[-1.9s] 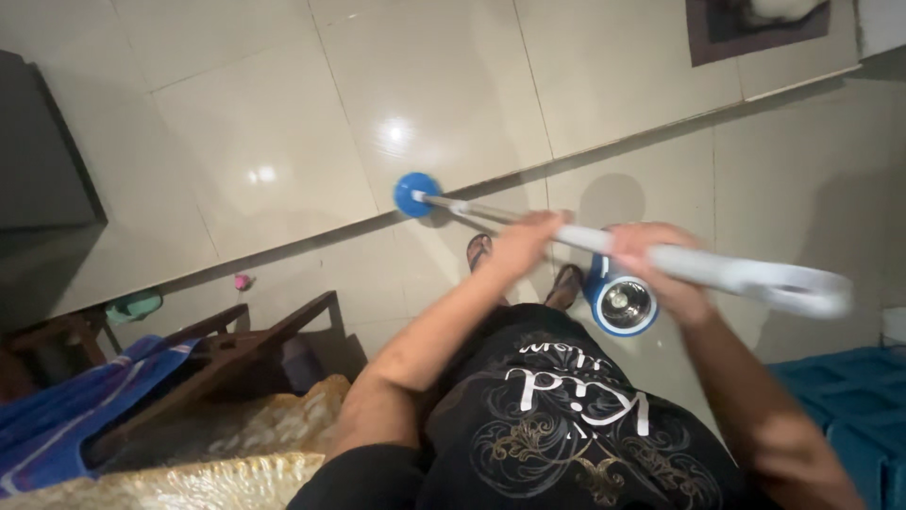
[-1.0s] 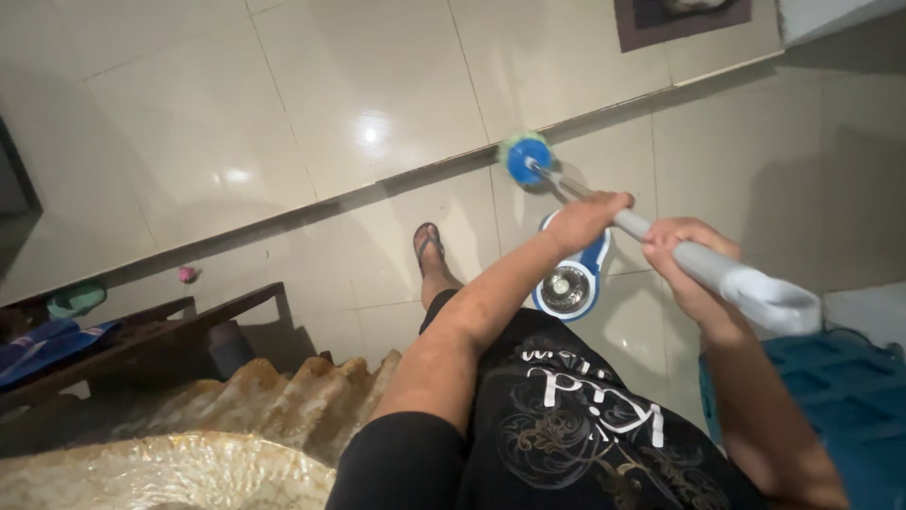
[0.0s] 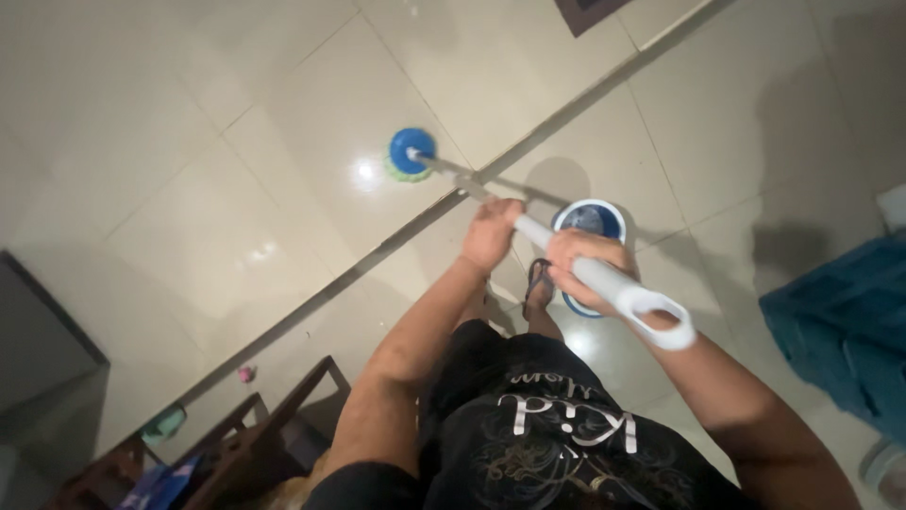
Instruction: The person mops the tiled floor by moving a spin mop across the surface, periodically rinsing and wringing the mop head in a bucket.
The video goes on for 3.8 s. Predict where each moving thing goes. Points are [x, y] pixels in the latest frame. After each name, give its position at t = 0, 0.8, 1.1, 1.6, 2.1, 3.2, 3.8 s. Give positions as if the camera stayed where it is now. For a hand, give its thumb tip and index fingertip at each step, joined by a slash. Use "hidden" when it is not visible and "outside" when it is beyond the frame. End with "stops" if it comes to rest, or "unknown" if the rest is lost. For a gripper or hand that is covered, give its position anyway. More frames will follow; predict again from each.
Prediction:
spin mop with blue head: [507, 211] [634, 217] [572, 205] [427, 195] [580, 184] [481, 191] [579, 178]
left hand: [513, 219]/[521, 210] [633, 234]/[652, 222] [569, 218]/[582, 201] [435, 208]/[435, 192] [570, 201]/[584, 191] [492, 203]/[496, 186] [582, 188]/[597, 172]
right hand: [550, 269]/[566, 273] [688, 284]/[709, 287] [636, 275]/[655, 274] [450, 255]/[461, 251] [624, 242]/[638, 238] [532, 225]/[543, 225] [575, 220]/[588, 220]

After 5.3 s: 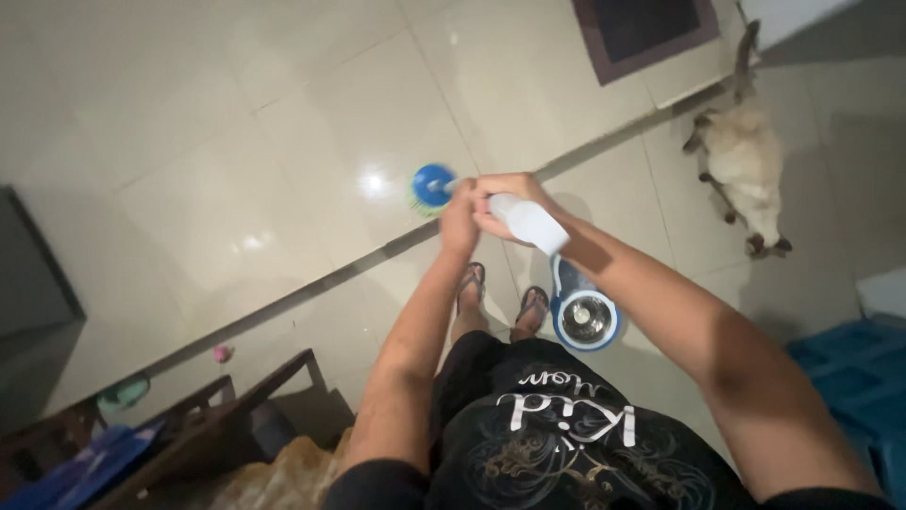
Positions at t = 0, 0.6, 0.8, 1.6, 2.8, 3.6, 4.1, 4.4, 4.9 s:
spin mop with blue head: [474, 195] [681, 204] [668, 187] [669, 192] [694, 229] [597, 85] [623, 80] [626, 82] [636, 93]
left hand: [469, 189]/[477, 185] [674, 215]/[684, 203] [658, 193]/[674, 184] [651, 203]/[664, 190] [665, 233]/[693, 229] [571, 105]/[595, 90] [592, 102]/[617, 91] [599, 98]/[615, 96] [613, 108]/[630, 104]
right hand: [479, 215]/[488, 214] [721, 237]/[745, 241] [727, 227]/[760, 231] [685, 211]/[700, 212] [745, 292]/[767, 298] [595, 161]/[602, 157] [627, 155]/[636, 164] [614, 164]/[627, 174] [643, 168]/[658, 171]

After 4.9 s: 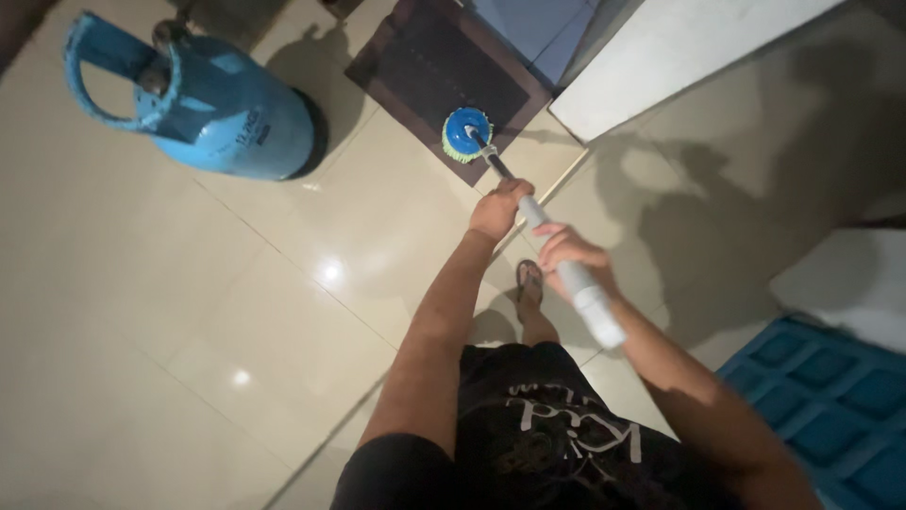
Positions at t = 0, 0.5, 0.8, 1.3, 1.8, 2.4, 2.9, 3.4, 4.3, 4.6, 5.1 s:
spin mop with blue head: [520, 195] [490, 200] [445, 236] [463, 237] [489, 207] [426, 131] [416, 108] [469, 91] [435, 75] [478, 142] [520, 204]
left hand: [518, 199]/[529, 191] [505, 203]/[509, 183] [460, 236]/[461, 217] [476, 237]/[479, 225] [491, 220]/[494, 194] [437, 310]/[416, 298] [433, 302]/[412, 294] [432, 268]/[411, 257] [440, 306]/[417, 296] [452, 316]/[430, 308] [458, 326]/[435, 319]
right hand: [539, 266]/[549, 266] [566, 271]/[575, 270] [508, 290]/[509, 284] [532, 290]/[505, 247] [594, 247]/[581, 223] [493, 164]/[485, 143] [483, 141]/[468, 120] [546, 133]/[537, 112] [512, 133]/[492, 97] [570, 203]/[539, 165] [634, 246]/[587, 216]

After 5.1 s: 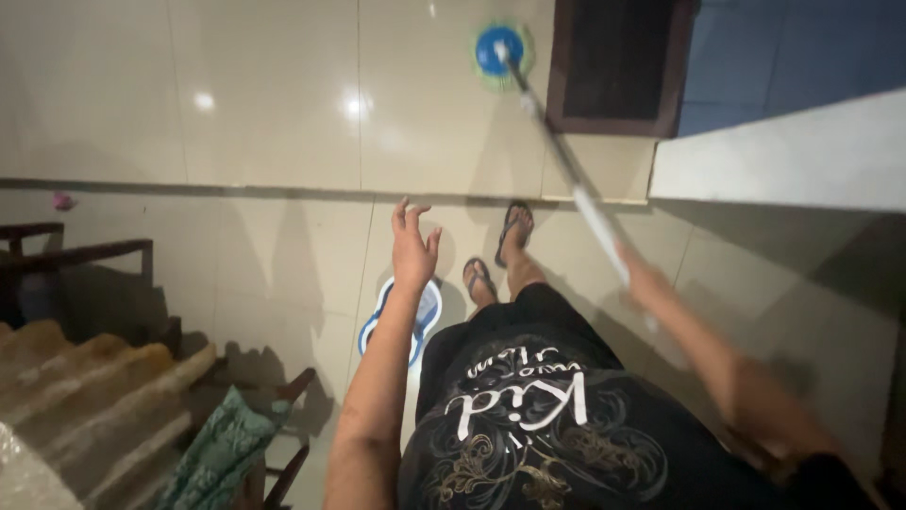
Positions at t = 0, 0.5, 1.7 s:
spin mop with blue head: [572, 177] [593, 259] [531, 248]
left hand: [438, 231]/[425, 207] [430, 270]/[417, 250] [462, 323]/[449, 303]
right hand: [623, 291]/[614, 237] [674, 379]/[652, 328] [596, 326]/[591, 295]

